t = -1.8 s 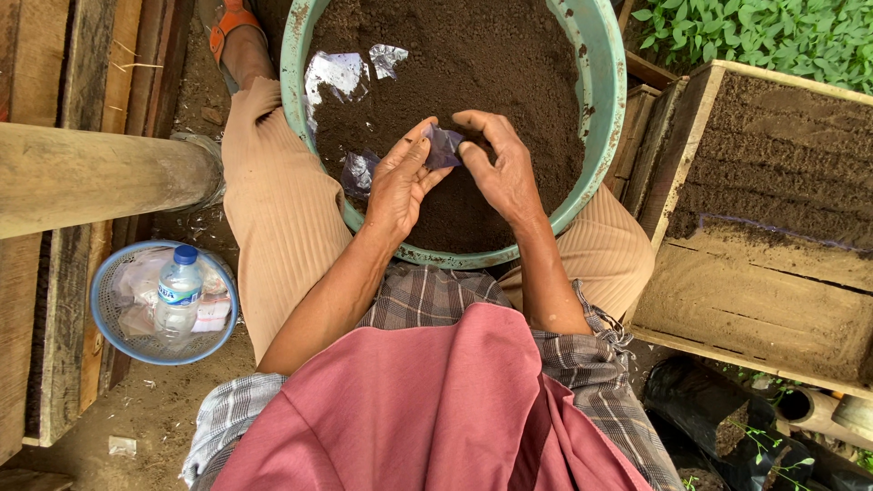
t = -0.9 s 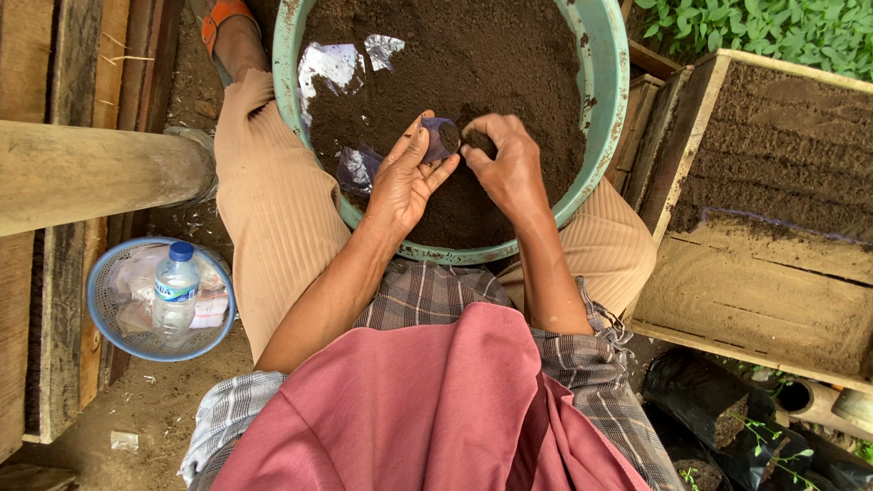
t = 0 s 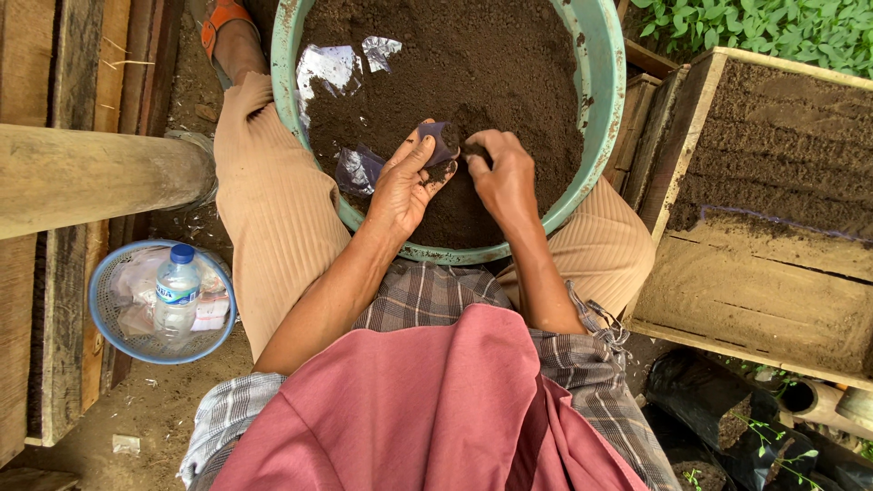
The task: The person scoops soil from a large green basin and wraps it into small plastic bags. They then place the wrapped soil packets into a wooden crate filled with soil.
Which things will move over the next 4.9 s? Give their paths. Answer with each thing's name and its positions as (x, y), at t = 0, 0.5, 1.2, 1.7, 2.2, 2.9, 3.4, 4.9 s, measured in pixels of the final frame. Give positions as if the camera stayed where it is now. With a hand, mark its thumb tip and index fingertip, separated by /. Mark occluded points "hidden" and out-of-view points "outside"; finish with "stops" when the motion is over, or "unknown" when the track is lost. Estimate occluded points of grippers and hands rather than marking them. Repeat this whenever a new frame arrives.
small purple plastic bag: (436, 142) (455, 160) (729, 220) hidden hidden hidden hidden hidden
small purple plastic bag: (359, 169) (359, 169) (356, 164) (385, 133) (445, 162) (465, 159) (434, 129) (440, 149)
left hand: (432, 139)/(429, 124) (451, 161)/(452, 140) (347, 158)/(334, 152) (364, 134)/(361, 126) (420, 153)/(422, 146) (439, 160)/(433, 144) (427, 128)/(432, 122) (431, 142)/(436, 145)
right hand: (477, 162)/(471, 145) (459, 145)/(470, 124) (727, 222)/(740, 213) (690, 218)/(694, 218) (659, 151)/(664, 140) (470, 161)/(477, 169) (470, 67)/(469, 80) (533, 129)/(534, 126)

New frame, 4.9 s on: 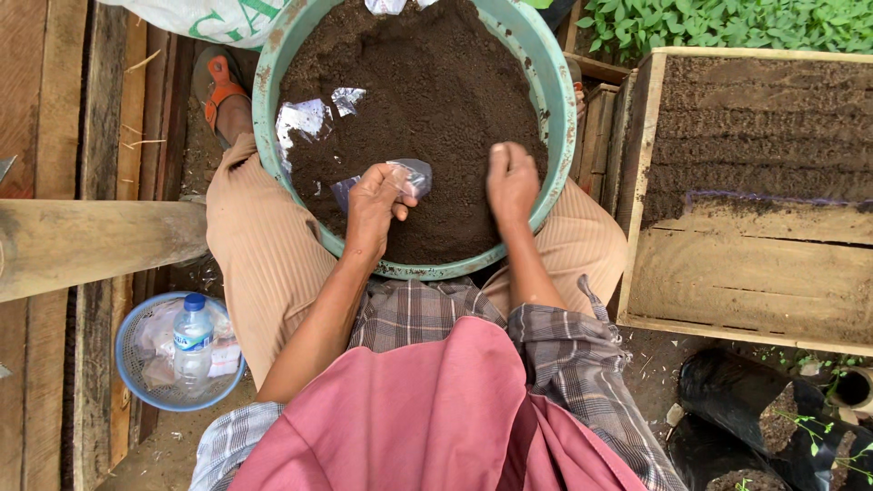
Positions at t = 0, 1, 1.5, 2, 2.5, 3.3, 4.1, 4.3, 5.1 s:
small purple plastic bag: (409, 177) (453, 187) (447, 182) (441, 175) (428, 170) (430, 175) (717, 211) (697, 204) hidden
small purple plastic bag: (345, 192) (345, 192) (345, 192) (345, 192) (345, 192) (345, 192) (355, 197) (374, 181) (447, 185)
left hand: (401, 173)/(406, 174) (440, 191)/(437, 197) (437, 187)/(438, 160) (424, 169)/(427, 155) (414, 165)/(416, 151) (422, 171)/(427, 160) (352, 196)/(338, 187) (362, 173)/(359, 165) (448, 185)/(448, 177)
right hand: (495, 148)/(497, 146) (477, 97)/(465, 109) (458, 181)/(455, 169) (439, 182)/(444, 144) (457, 188)/(455, 167) (445, 165)/(446, 142) (712, 213)/(721, 207) (693, 210)/(700, 202) (575, 147)/(566, 127)

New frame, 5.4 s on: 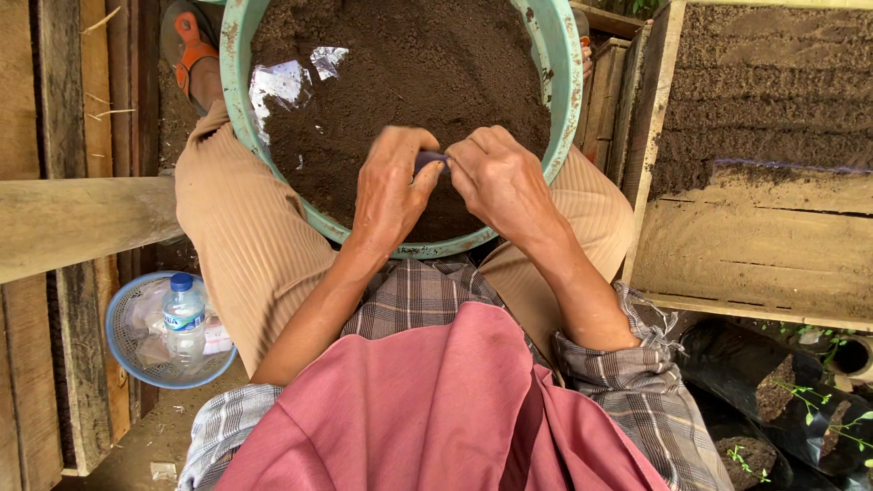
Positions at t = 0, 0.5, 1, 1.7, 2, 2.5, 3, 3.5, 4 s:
small purple plastic bag: (430, 160) (436, 152) (433, 155) (433, 149) (437, 142) (433, 155) (419, 144) (420, 141) (403, 137)
left hand: (438, 163)/(438, 143) (432, 157)/(437, 157) (420, 151)/(420, 150) (425, 142)/(430, 138) (425, 139)/(434, 134) (416, 154)/(413, 159) (410, 152)/(405, 114) (403, 137)/(405, 118) (388, 129)/(394, 113)
right hand: (453, 161)/(451, 162) (429, 170)/(441, 174) (441, 108)/(448, 123) (471, 90)/(459, 96) (462, 39)/(444, 40) (442, 50)/(432, 47) (429, 143)/(422, 130) (442, 131)/(412, 112) (437, 139)/(425, 125)

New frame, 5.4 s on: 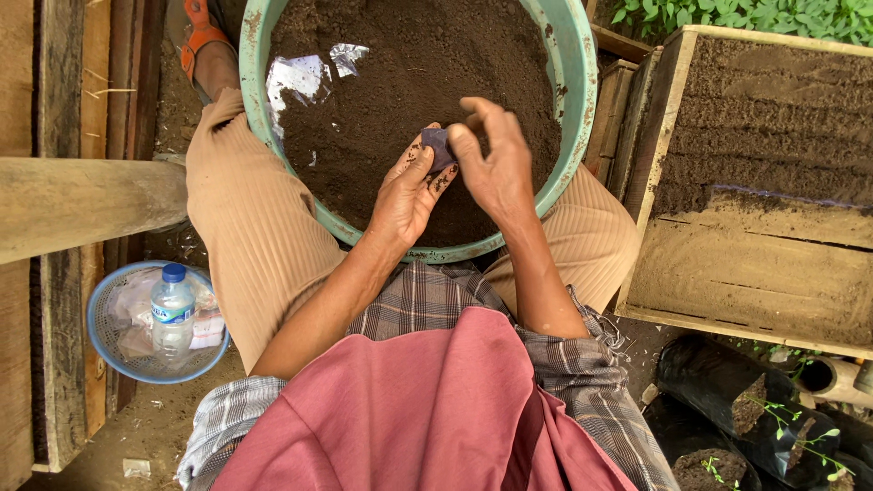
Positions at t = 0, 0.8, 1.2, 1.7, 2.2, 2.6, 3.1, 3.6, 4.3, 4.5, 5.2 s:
small purple plastic bag: (438, 147) (736, 191) (730, 203) hidden hidden hidden hidden hidden hidden hidden hidden
small purple plastic bag: (348, 59) hidden hidden (397, 95) (432, 144) (434, 144) (431, 135) (440, 131) (416, 119) (386, 98) (374, 112)
left hand: (431, 147)/(433, 127) (336, 70)/(344, 62) (349, 85)/(359, 74) (394, 98)/(395, 85) (426, 150)/(431, 141) (417, 147)/(423, 139) (414, 142)/(415, 127) (431, 145)/(431, 140) (402, 123)/(407, 110) (370, 90)/(370, 90) (361, 101)/(364, 102)
right hand: (458, 125)/(464, 100) (732, 190)/(744, 179) (720, 205)/(728, 197) (710, 198)/(726, 189) (469, 151)/(457, 125) (455, 149)/(444, 147) (445, 146)/(453, 157) (439, 152)/(451, 160) (425, 55)/(418, 46) outside (387, 87)/(389, 83)

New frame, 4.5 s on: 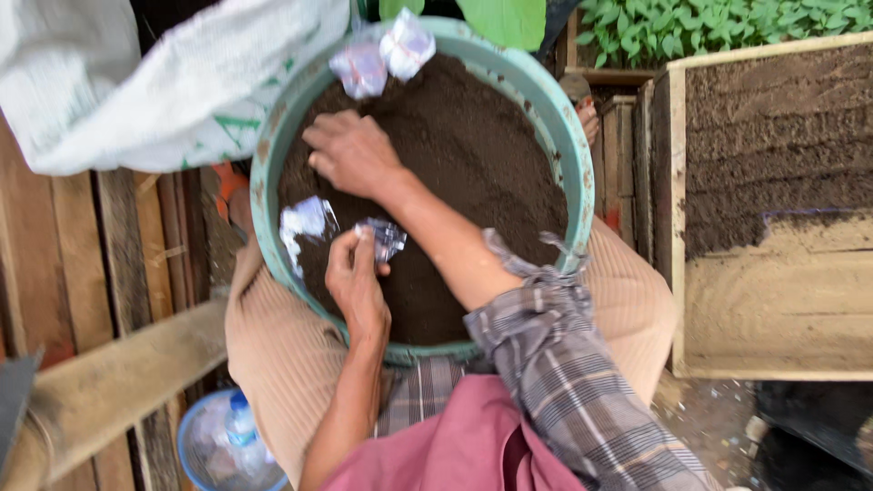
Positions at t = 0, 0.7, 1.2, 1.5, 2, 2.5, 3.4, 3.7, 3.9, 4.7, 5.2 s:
small purple plastic bag: (383, 239) (377, 252) (418, 272) (471, 276) (471, 267) (469, 270) (467, 269) (456, 263) (462, 262) (468, 259) (464, 267)
left hand: (367, 239)/(369, 235) (363, 248)/(366, 246) (401, 263)/(406, 259) (462, 268)/(467, 268) (458, 261)/(456, 271) (449, 270)/(452, 261) (444, 265)/(450, 254) (441, 263)/(446, 256) (448, 267)/(446, 258) (448, 264)/(452, 250) (449, 270)/(456, 258)
right hand: (317, 163)/(314, 142) (388, 215)/(391, 205) (530, 228)/(521, 212) (479, 233)/(494, 226) (496, 190)/(487, 179) (475, 201)/(463, 210) (494, 216)/(476, 210) (478, 247)/(477, 260) (467, 259)/(469, 256) (485, 256)/(479, 261) (473, 276)/(477, 271)

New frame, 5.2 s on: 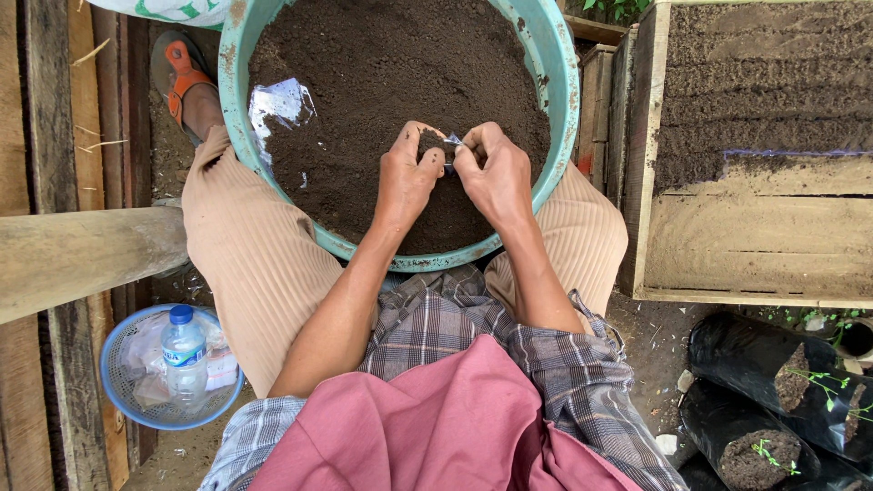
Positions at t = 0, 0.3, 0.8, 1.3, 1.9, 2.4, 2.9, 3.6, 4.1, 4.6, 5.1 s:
small purple plastic bag: (450, 146) (455, 148) (449, 156) (451, 154) (438, 143) (445, 145) (425, 139) (443, 146) (440, 155) (441, 148) (436, 159)
left hand: (433, 153)/(441, 141) (437, 154)/(436, 141) (428, 150)/(430, 141) (431, 147)/(430, 143) (432, 155)/(425, 128) (421, 137)/(431, 120) (412, 134)/(410, 112) (438, 152)/(421, 111) (425, 142)/(427, 134) stops
right hand: (461, 150)/(465, 148) (464, 150)/(472, 155) (472, 136)/(478, 141) (512, 57)/(493, 74) (455, 111)/(432, 111) (461, 129)/(451, 120) (466, 114)/(451, 93) (438, 141)/(438, 126) (449, 140)/(440, 137) (446, 140)/(443, 134) (443, 145)/(434, 139)

